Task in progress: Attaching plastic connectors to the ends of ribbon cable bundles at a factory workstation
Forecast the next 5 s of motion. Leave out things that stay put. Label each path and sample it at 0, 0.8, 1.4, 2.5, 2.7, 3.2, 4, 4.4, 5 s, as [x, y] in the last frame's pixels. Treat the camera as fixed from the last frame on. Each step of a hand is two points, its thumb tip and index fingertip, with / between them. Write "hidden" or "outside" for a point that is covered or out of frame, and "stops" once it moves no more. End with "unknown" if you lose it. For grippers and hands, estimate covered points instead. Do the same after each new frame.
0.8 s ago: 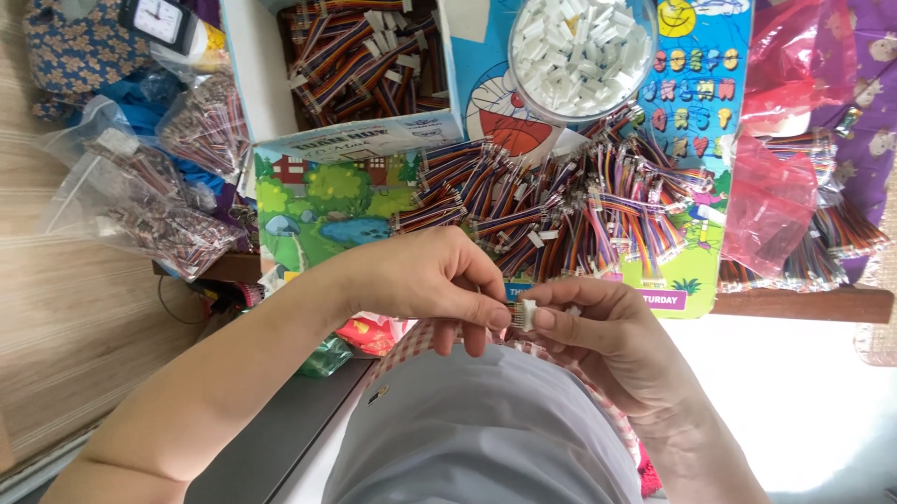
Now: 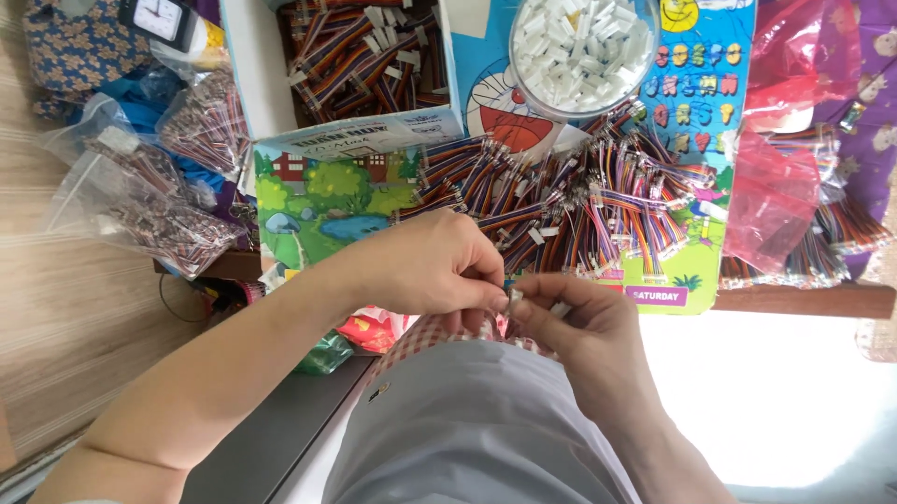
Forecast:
multicolored ribbon cable: [505, 300] [499, 280] [371, 51] hidden hidden hidden hidden hidden hidden
multicolored ribbon cable: hidden hidden hidden [503, 237] [509, 271] [530, 246] [507, 277] [528, 315] [511, 294]
white plastic connector: [516, 298] [510, 283] [398, 44] hidden hidden hidden hidden hidden hidden
white plastic connector: hidden hidden hidden hidden hidden hidden [536, 268] [522, 289] [529, 293]
left hand: [500, 305]/[482, 321] [493, 279]/[454, 290] [388, 62]/[381, 21] [517, 206]/[537, 213] [543, 257]/[553, 272] [538, 262]/[545, 273] [512, 297]/[509, 312] [518, 324]/[519, 344] [512, 300]/[498, 324]
right hand: [510, 308]/[514, 292] [509, 289]/[508, 279] [586, 242]/[579, 239] [501, 295]/[500, 306] [566, 240]/[545, 252] [547, 241]/[530, 238] [550, 267]/[535, 256] [532, 297]/[516, 283] [544, 299]/[529, 279]

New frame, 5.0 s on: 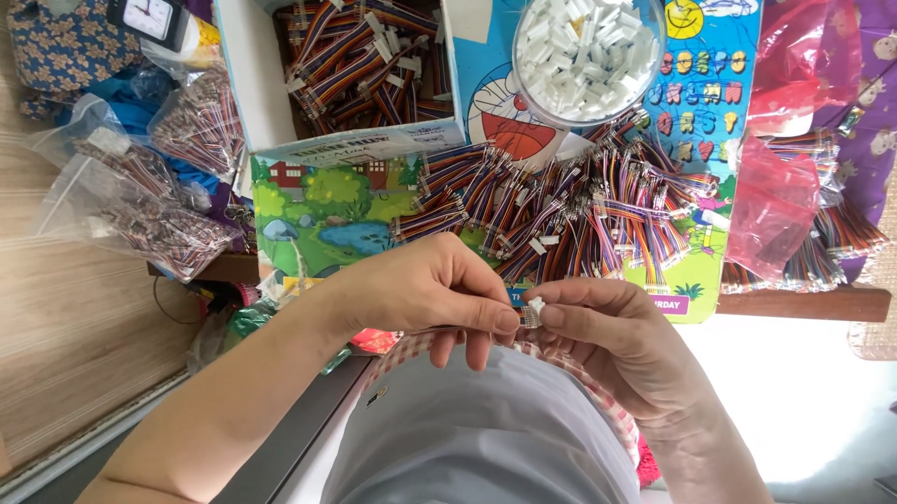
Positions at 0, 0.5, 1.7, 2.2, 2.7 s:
multicolored ribbon cable: [519, 318] [519, 311] [512, 298] [502, 290] [514, 294]
white plastic connector: [534, 311] [534, 302] [524, 296] [523, 295] [527, 290]
left hand: [520, 325]/[505, 348] [519, 319]/[505, 338] [508, 304]/[478, 312] [505, 300]/[470, 315] [516, 311]/[492, 335]
right hand: [550, 318]/[534, 295] [547, 318]/[536, 294] [521, 307]/[520, 296] stops

